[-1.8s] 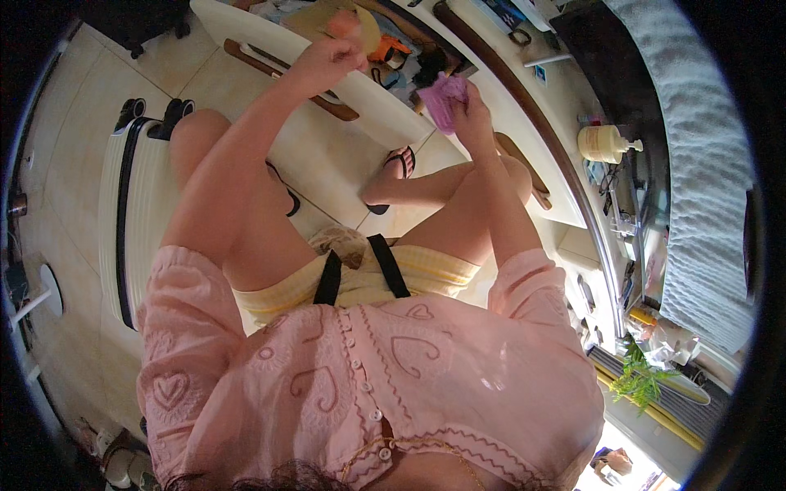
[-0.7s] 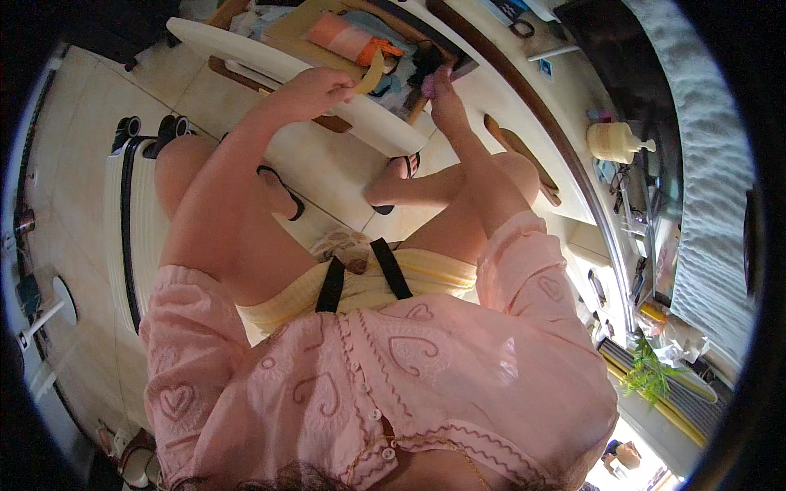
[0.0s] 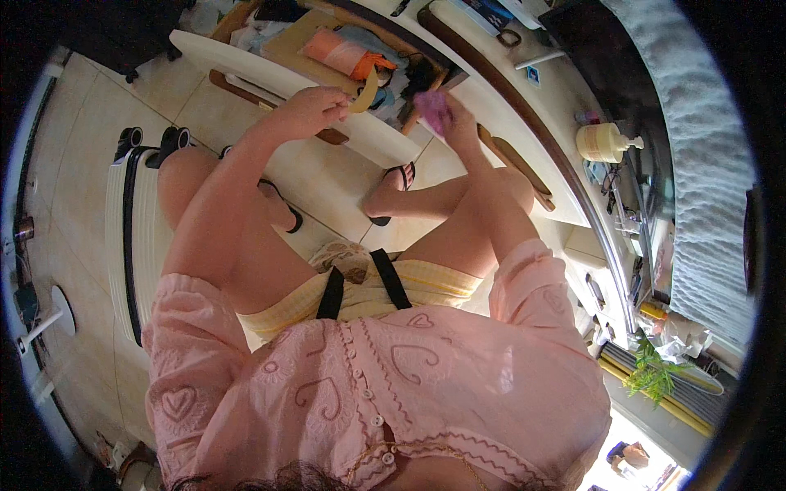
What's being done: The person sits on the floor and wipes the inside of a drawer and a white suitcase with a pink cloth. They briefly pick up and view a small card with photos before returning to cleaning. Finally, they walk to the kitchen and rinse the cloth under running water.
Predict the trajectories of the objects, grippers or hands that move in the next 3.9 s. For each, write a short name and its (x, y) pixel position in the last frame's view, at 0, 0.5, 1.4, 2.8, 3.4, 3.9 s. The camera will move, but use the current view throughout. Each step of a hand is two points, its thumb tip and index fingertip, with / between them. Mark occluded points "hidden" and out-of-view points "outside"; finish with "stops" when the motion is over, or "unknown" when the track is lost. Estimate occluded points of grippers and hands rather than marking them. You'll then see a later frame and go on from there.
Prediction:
pink cloth: (434, 109) (417, 109) (432, 90) (322, 93) (346, 91) (345, 100)
small yellow hand fan: (366, 92) (365, 93) (368, 91) (240, 35) (246, 29) hidden
left hand: (343, 110)/(343, 109) (342, 110)/(346, 106) (344, 113)/(344, 108) (239, 48)/(254, 52) stops
right hand: (435, 111)/(435, 97) (428, 122)/(424, 96) (437, 101)/(432, 87) (329, 118)/(313, 107) (354, 131)/(337, 122) (362, 133)/(347, 126)

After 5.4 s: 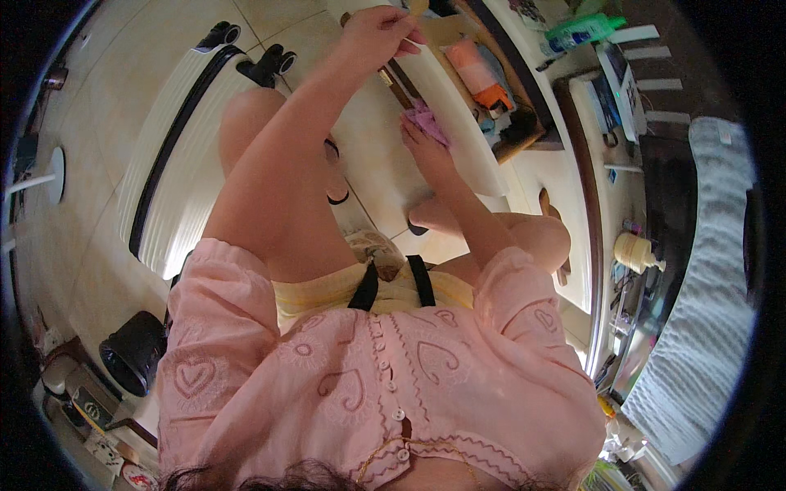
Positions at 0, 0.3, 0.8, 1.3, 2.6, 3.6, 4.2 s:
pink cloth: (426, 122) (404, 87) (372, 40) (379, 62) (376, 52) (409, 106) (417, 114)
small yellow hand fan: (418, 6) outside outside outside outside hidden hidden
left hand: (410, 18)/(415, 28) outside/(383, 0) outside outside outside outside outside
right hand: (414, 145)/(404, 127) (393, 104)/(380, 87) (356, 56)/(352, 47) (380, 83)/(370, 65) (372, 81)/(362, 68) (406, 130)/(400, 116) (409, 141)/(403, 121)

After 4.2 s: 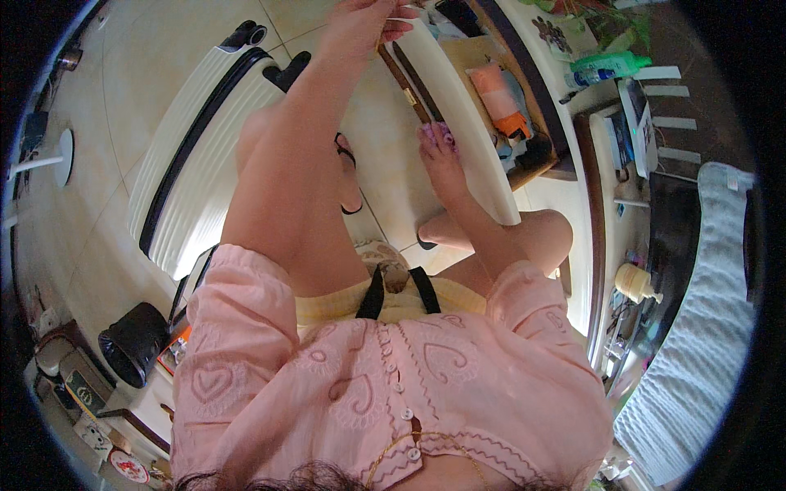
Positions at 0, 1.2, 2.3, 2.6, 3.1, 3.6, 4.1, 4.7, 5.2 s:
pink cloth: (437, 134) (413, 103) (440, 64) (407, 18) (402, 13) (452, 83) (497, 172) (447, 94) (427, 103)
left hand: outside/(401, 2) outside/(398, 1) outside outside outside (372, 1)/(385, 1) (403, 0)/(416, 4) outside outside
right hand: (428, 160)/(422, 140) (404, 119)/(402, 102) (432, 98)/(421, 78) (400, 48)/(390, 36) (395, 46)/(385, 33) (441, 124)/(431, 103) (480, 210)/(474, 188) (432, 127)/(430, 107) (418, 126)/(405, 102)

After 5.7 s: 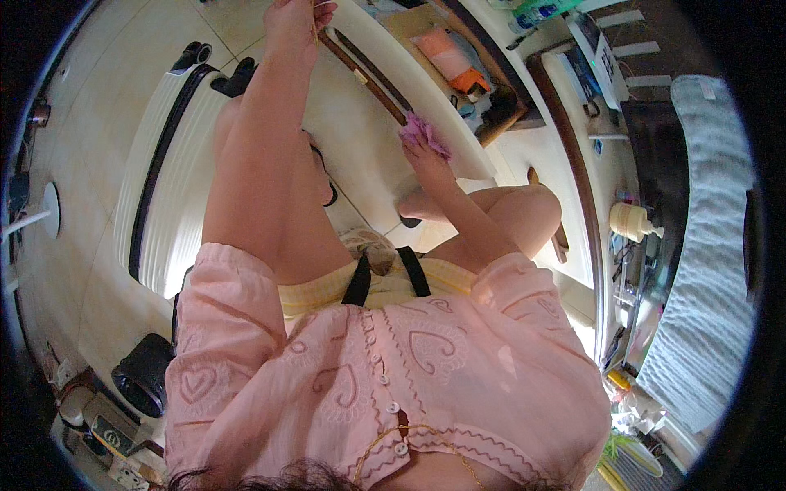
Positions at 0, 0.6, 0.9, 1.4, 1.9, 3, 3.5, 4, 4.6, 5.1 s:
pink cloth: (422, 133) (440, 150) (448, 136) (442, 150) (469, 130) (378, 28) outside outside outside (382, 43)
left hand: outside outside outside outside outside/(361, 1) outside outside outside outside outside
right hand: (412, 159)/(405, 136) (431, 181)/(424, 161) (431, 177)/(427, 153) (438, 180)/(427, 159) (454, 165)/(444, 148) (384, 62)/(366, 58) (316, 2)/(306, 1) outside (325, 11)/outside (371, 63)/(360, 42)

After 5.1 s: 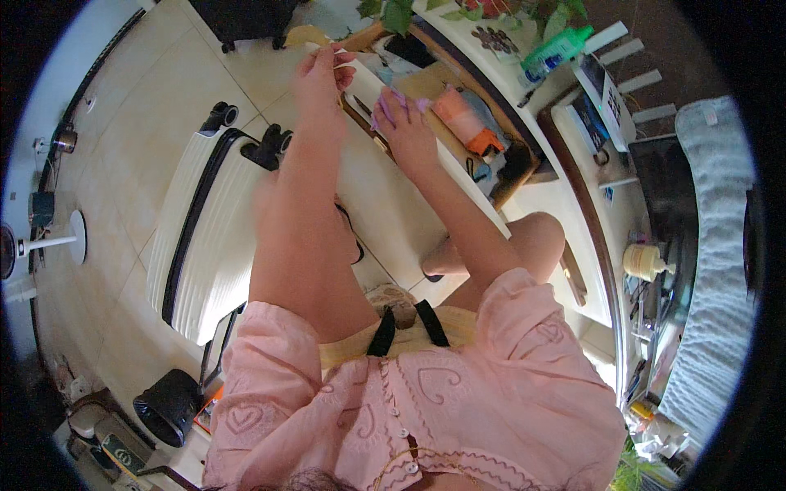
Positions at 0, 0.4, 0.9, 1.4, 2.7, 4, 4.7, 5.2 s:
pink cloth: (400, 108) (448, 158) (479, 195) (469, 174) (563, 143) (522, 142) (456, 175) (424, 139)
small yellow hand fan: (307, 36) (336, 42) (361, 42) (419, 61) (417, 59) (414, 61) (400, 55) (419, 66)
left hand: (327, 49)/(340, 47) (352, 56)/(364, 57) (374, 57)/(383, 58) (428, 82)/(435, 86) (430, 82)/(437, 87) (422, 83)/(430, 89) (408, 77)/(417, 82) (424, 88)/(430, 94)
right hand: (391, 128)/(379, 108) (434, 191)/(429, 167) (475, 234)/(464, 218) (470, 208)/(457, 193) (550, 171)/(546, 143) (513, 176)/(505, 154) (460, 214)/(448, 194) (430, 176)/(415, 157)

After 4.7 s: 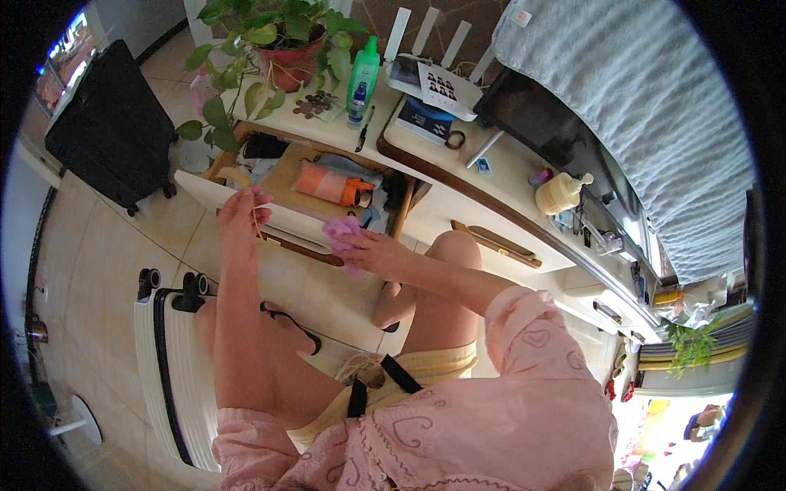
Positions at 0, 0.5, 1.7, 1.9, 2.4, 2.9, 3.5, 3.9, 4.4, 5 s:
pink cloth: (344, 239) (300, 226) (327, 231) (338, 241) stops
small yellow hand fan: (236, 177) (254, 176) (267, 184) (288, 181) (322, 153) (345, 162) hidden hidden hidden hidden
white card with photos: (445, 90) (445, 90) (445, 90) (445, 90) (442, 89) (436, 90) (341, 169) (329, 175) (333, 180) (336, 183)
left hand: (249, 191)/(260, 190) (266, 191)/(276, 193) (274, 194)/(276, 197) (283, 191)/(283, 190) (319, 180)/(329, 176) (344, 183)/(353, 178) (320, 176)/(324, 183) (315, 181)/(315, 187) (313, 182)/(314, 185) (315, 181)/(317, 190)
right hand: (365, 269)/(344, 259) (321, 254)/(300, 245) (340, 242)/(324, 231) (386, 149)/(384, 144) (444, 107)/(431, 114) (438, 104)/(433, 105) (359, 186)/(355, 191) (356, 171)/(358, 177) (357, 185)/(357, 188) (360, 188)/(360, 190)

